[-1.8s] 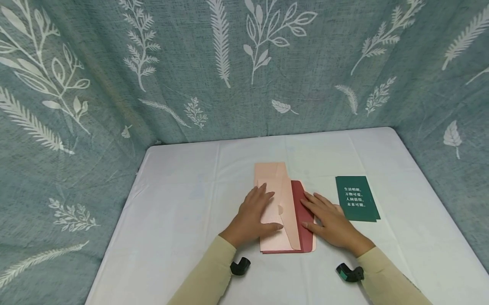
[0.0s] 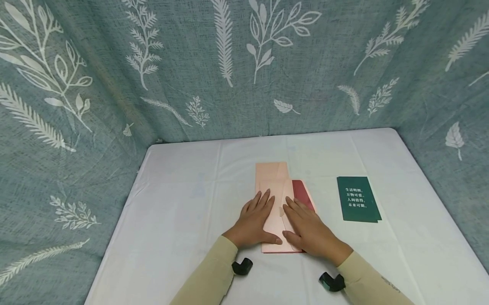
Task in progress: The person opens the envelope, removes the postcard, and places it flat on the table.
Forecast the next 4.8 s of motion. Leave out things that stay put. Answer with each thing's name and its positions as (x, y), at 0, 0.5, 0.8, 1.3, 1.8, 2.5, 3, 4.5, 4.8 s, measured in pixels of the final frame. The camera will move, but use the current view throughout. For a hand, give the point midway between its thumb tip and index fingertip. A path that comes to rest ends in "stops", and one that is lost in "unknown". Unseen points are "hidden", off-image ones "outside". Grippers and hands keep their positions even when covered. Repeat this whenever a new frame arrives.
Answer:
right hand: (273, 216) (274, 216) (274, 216) (278, 212) (281, 212) (290, 207) (295, 206) stops

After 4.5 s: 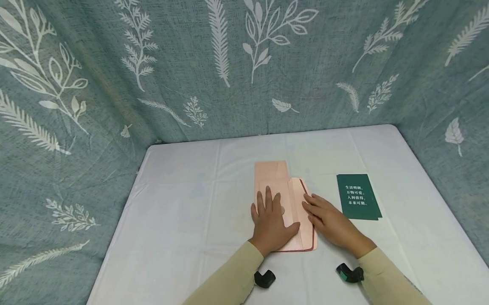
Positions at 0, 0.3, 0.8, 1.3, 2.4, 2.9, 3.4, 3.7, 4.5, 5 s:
right hand: (294, 208) (294, 208) (293, 209) (289, 201) (278, 202) (278, 203) (279, 205) (281, 205) (288, 207) (293, 207)

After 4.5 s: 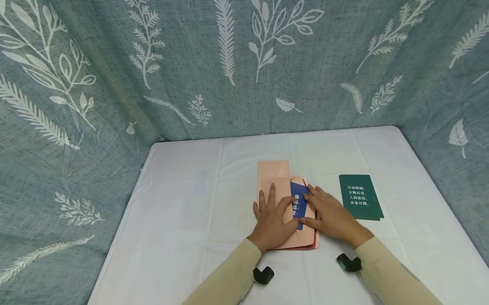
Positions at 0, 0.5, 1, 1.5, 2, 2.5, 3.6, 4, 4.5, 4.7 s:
blue postcard with white text: (298, 206) (300, 206) (302, 207) (305, 208) (305, 206) (304, 206) (305, 206) (309, 205) (312, 205) (313, 205)
right hand: (290, 206) (295, 206) (297, 208) (301, 209) (306, 197) (315, 189) (306, 196) (310, 196) (313, 196) (314, 196)

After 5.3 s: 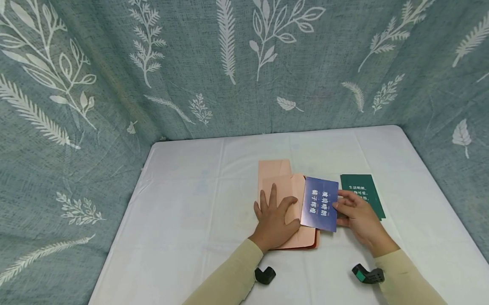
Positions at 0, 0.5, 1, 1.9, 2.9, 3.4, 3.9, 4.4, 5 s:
blue postcard with white text: (319, 204) (328, 202) (338, 202) (354, 198) stops
right hand: (321, 196) (330, 194) (338, 194) (352, 189) (364, 189) (337, 190) (297, 202) (294, 208) (295, 208)

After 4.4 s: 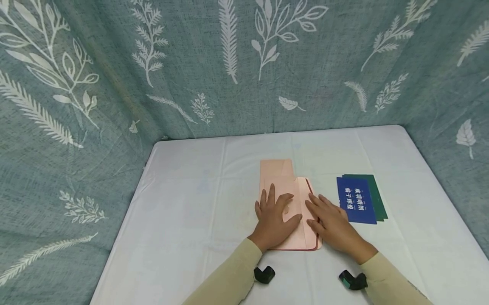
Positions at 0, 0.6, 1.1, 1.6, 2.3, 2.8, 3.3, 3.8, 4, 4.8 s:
pink envelope: (276, 169) (276, 169) (276, 169) (277, 168) (264, 181) (257, 185) (249, 181) (237, 174) (236, 173) (260, 182)
left hand: (285, 203) (251, 179) (244, 178) (252, 187) (246, 186) (236, 185) (226, 182) (215, 178) (214, 177) (234, 183)

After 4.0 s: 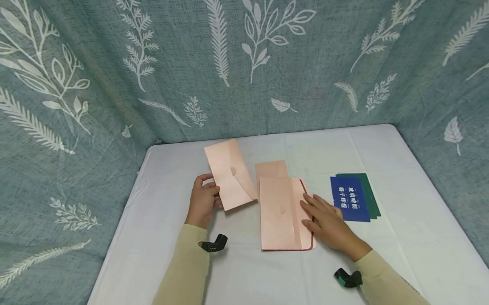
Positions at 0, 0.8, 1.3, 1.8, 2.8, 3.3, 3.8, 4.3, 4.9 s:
pink envelope: (231, 175) (254, 184) (271, 199) (278, 211) stops
left hand: (209, 179) (229, 185) (244, 197) (252, 208) (259, 201) (269, 218) unknown

